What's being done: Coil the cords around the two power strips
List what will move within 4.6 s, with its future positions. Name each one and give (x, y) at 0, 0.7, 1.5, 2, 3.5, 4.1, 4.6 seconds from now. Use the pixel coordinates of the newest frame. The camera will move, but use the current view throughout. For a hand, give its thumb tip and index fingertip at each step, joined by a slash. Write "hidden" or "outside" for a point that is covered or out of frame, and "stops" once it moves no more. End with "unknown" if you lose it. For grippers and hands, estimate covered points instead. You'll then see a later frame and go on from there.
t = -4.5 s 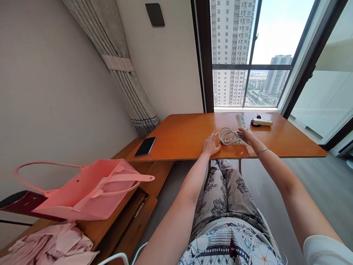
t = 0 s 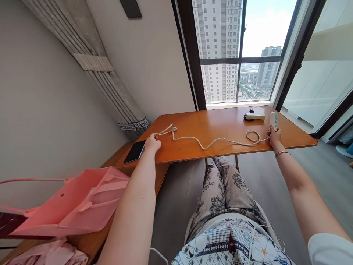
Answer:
white power strip with white cord: (274, 121) (275, 120) (300, 122) (288, 129) (285, 126) stops
left hand: (160, 142)/(158, 135) (210, 145)/(212, 142) (172, 133)/(172, 136) (175, 132)/(177, 139) (204, 134)/(204, 132) (204, 138)/(205, 137) (205, 139)/(206, 138)
right hand: (269, 124)/(274, 128) (272, 124)/(275, 128) (291, 124)/(294, 124) (281, 127)/(288, 125) (245, 125)/(248, 122) (242, 124)/(247, 121) (243, 123)/(245, 123)

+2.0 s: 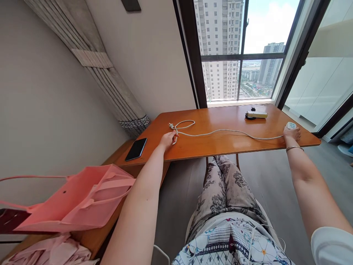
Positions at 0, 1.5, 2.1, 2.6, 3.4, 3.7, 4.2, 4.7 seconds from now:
yellow power strip with black cord: (257, 114) (257, 114) (257, 114) (255, 117) (222, 126) (222, 127) (234, 116) (241, 116)
left hand: (176, 130)/(178, 137) (205, 133)/(205, 131) (205, 136)/(206, 135) (207, 137)/(207, 137) (212, 133)/(214, 130) (211, 133)/(215, 132) (214, 132)/(214, 129) (196, 111)/(198, 118)
right hand: (284, 126)/(291, 125) (247, 124)/(249, 121) (244, 122)/(249, 119) (245, 122)/(247, 122) (225, 132)/(224, 124) (226, 133)/(226, 125) (237, 123)/(239, 114) (244, 123)/(247, 115)

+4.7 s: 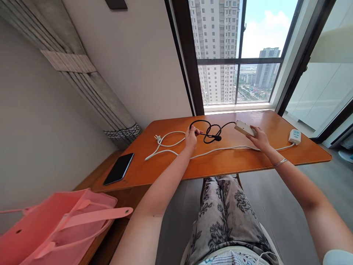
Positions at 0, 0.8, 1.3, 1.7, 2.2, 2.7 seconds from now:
yellow power strip with black cord: (245, 130) (295, 128) (314, 145) (306, 146) (309, 143) (309, 143)
left hand: (193, 123)/(195, 130) (163, 117)/(166, 125) (164, 134)/(156, 137) (166, 142)/(162, 142) (172, 145)/(169, 142) (196, 147)/(196, 135)
right hand: (247, 135)/(250, 126) (293, 133)/(302, 125) (321, 146)/(314, 139) (315, 144)/(304, 142) (286, 133)/(283, 130) (226, 148)/(225, 138)

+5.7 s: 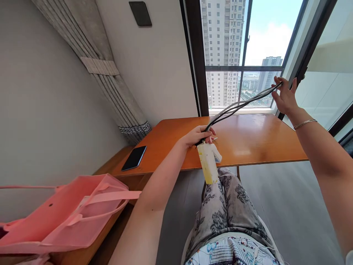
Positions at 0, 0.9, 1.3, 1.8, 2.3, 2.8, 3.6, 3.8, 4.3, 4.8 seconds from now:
white power strip with white cord: (217, 154) (217, 152) (216, 149) (237, 160) (232, 154) (232, 155) (231, 149) (231, 150) (233, 151) (235, 150)
yellow power strip with black cord: (208, 163) (208, 157) (222, 150) (234, 169) (229, 165) (222, 166) (220, 160) (220, 161) (221, 163) (223, 162)
left hand: (214, 134)/(214, 135) (204, 125)/(204, 125) (219, 120)/(218, 122) (214, 133)/(237, 136) (235, 142)/(232, 144) (229, 142)/(231, 137) (227, 138)/(228, 135) (227, 138)/(223, 133) (226, 140)/(227, 133) (229, 137)/(226, 127)
right hand: (272, 90)/(274, 76) (260, 126)/(260, 121) (252, 138)/(249, 140) (221, 109)/(222, 108) (223, 118)/(224, 115) (235, 145)/(227, 130) (231, 131)/(236, 124) (230, 129)/(235, 125) (237, 139)/(232, 129) (240, 131)/(239, 133)

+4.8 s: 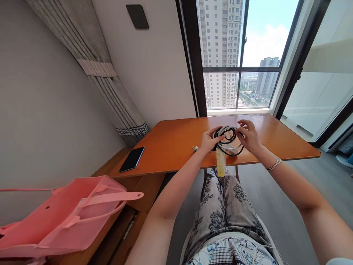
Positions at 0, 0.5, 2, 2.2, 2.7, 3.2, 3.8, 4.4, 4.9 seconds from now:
white power strip with white cord: (232, 149) (234, 146) (242, 150) (240, 150) (237, 151) (237, 144) (235, 149) (233, 141) (228, 148)
yellow power strip with black cord: (221, 162) (229, 162) (242, 157) (241, 157) (233, 156) (232, 154) (227, 159) (221, 145) (217, 146)
left hand: (225, 137)/(223, 127) (228, 134)/(224, 120) (234, 131)/(230, 117) (237, 132)/(233, 119) (235, 131)/(233, 114) (228, 133)/(225, 109) (230, 126)/(226, 115) (227, 151)/(225, 134) (219, 148)/(221, 142)
right hand: (237, 131)/(236, 133) (229, 131)/(231, 134) (233, 116)/(231, 118) (234, 115)/(232, 118) (232, 109)/(231, 111) (229, 105)/(228, 108) (233, 107)/(231, 110) (239, 99)/(233, 98) (240, 102)/(231, 101)

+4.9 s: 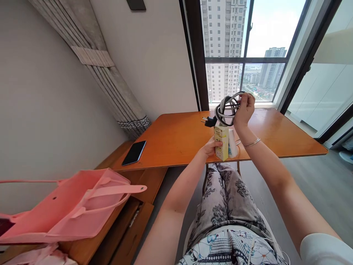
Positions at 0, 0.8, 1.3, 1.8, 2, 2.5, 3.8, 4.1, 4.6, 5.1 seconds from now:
white power strip with white cord: (232, 144) (188, 141) (188, 144) (178, 142) (172, 141) (165, 145) stops
yellow power strip with black cord: (221, 142) (184, 134) (184, 139) (176, 137) (172, 133) (164, 138) (159, 139) stops
left hand: (222, 144)/(224, 137) (191, 131)/(187, 130) (191, 136)/(189, 137) (183, 134)/(177, 132) (179, 133)/(168, 130) (171, 138)/(165, 131) (207, 140)/(205, 137) (207, 141)/(204, 138) (207, 141)/(205, 140) (206, 141)/(205, 141)
right hand: (246, 95)/(236, 94) (211, 135)/(214, 130) (198, 142)/(195, 138) (212, 143)/(210, 142) (217, 143)/(215, 142) (218, 144)/(216, 143) (231, 142)/(234, 138) stops

